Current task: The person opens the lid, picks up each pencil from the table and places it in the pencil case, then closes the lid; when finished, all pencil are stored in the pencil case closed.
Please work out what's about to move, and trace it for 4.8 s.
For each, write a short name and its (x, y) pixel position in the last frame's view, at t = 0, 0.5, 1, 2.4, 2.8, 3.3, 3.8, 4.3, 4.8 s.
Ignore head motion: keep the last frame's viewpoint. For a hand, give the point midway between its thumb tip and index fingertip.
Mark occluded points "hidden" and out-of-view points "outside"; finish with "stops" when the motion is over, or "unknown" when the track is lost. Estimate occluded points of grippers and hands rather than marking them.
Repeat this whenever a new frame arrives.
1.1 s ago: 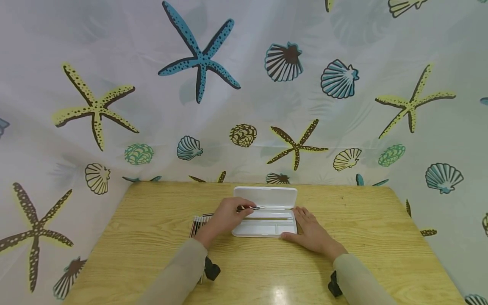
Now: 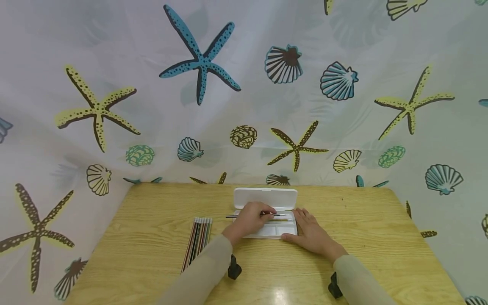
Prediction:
left hand: (259, 209) (264, 210) (265, 210) (251, 206) (235, 203) (214, 205) (193, 209) (184, 216) (184, 221)

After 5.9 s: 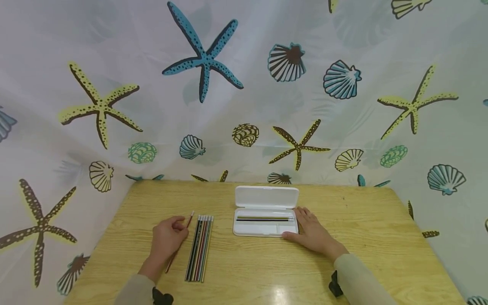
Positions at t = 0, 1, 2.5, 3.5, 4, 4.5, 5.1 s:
red striped pencil: (180, 242) (180, 225) (232, 209) (256, 212) (263, 213) (264, 218) (264, 219)
left hand: (179, 216) (184, 205) (237, 202) (258, 205) (263, 207) stops

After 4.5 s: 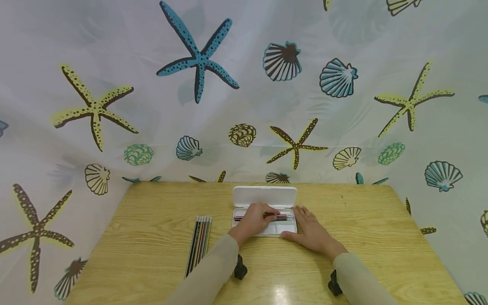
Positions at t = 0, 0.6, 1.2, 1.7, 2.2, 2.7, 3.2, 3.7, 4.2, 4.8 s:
black striped pencil: (191, 249) (191, 249) (191, 249) (191, 249) (191, 249) (191, 249) (191, 249) (191, 249) (187, 245) (179, 232)
left hand: (262, 209) (261, 207) (244, 203) (223, 203) (205, 205) (193, 211) (189, 217) (188, 219) (185, 215) (182, 212)

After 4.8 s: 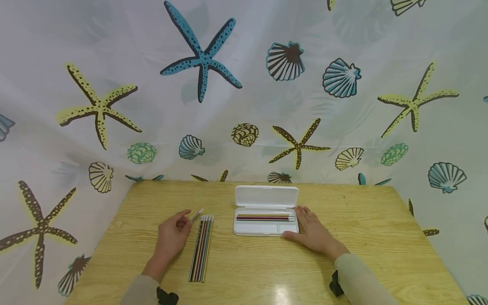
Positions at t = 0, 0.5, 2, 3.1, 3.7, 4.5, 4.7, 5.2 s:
black striped pencil: (181, 230) (185, 223) (234, 211) (262, 212) (264, 216) stops
left hand: (185, 210) (191, 208) (241, 203) (265, 206) (266, 209) (264, 207) (258, 203) (237, 200)

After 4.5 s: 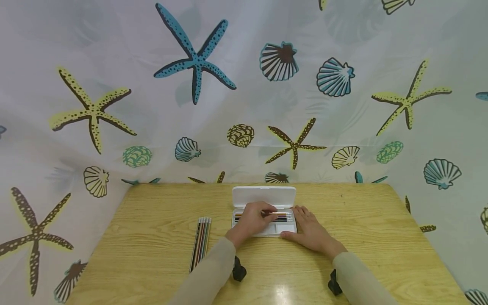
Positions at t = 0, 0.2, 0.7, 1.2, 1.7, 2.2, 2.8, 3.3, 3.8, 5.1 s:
dark green pencil: (194, 250) (194, 250) (194, 250) (194, 250) (194, 250) (194, 250) (194, 250) (193, 250) (185, 246) (207, 220)
left hand: (261, 207) (256, 204) (234, 201) (212, 203) (196, 207) (189, 215) (187, 221) (188, 220) (185, 217) (210, 206)

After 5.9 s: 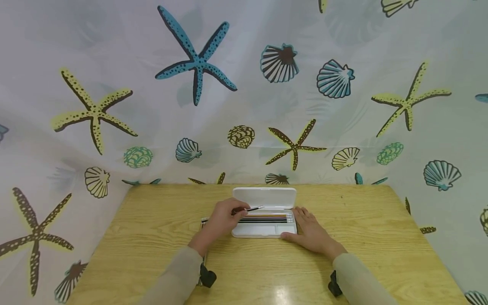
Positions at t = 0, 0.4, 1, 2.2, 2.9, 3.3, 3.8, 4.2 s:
dark green pencil: (232, 214) (246, 213) (258, 214) (262, 219) stops
left hand: (236, 205) (247, 206) (257, 208) (263, 211) (255, 205) (241, 201) (227, 204) (213, 208)

